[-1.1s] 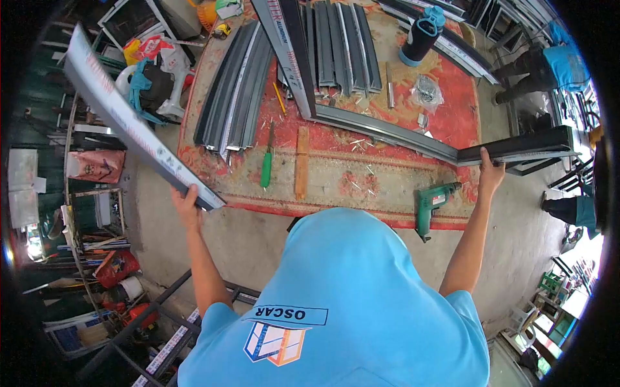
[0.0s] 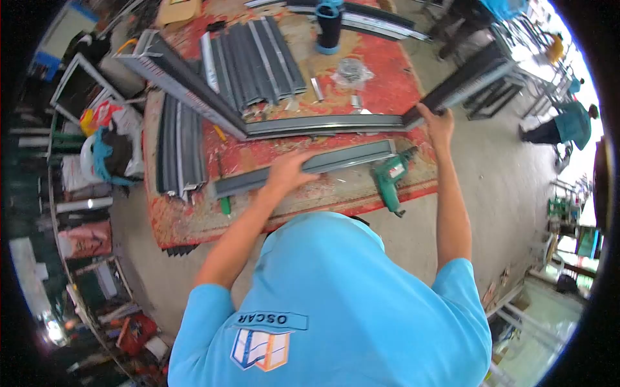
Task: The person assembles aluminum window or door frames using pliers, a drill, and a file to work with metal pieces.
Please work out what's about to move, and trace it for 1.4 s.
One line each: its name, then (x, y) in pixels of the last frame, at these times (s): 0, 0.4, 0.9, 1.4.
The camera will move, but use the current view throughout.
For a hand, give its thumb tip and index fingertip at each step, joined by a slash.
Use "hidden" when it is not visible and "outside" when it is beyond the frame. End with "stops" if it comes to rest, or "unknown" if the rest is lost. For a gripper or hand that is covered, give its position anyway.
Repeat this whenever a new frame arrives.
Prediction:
long gray aluminum profile with white label film: (306, 165) (319, 151) (328, 152) (327, 155)
left hand: (316, 179)/(315, 152) (340, 160)/(340, 136) (338, 162)/(335, 139) (245, 164)/(236, 162)

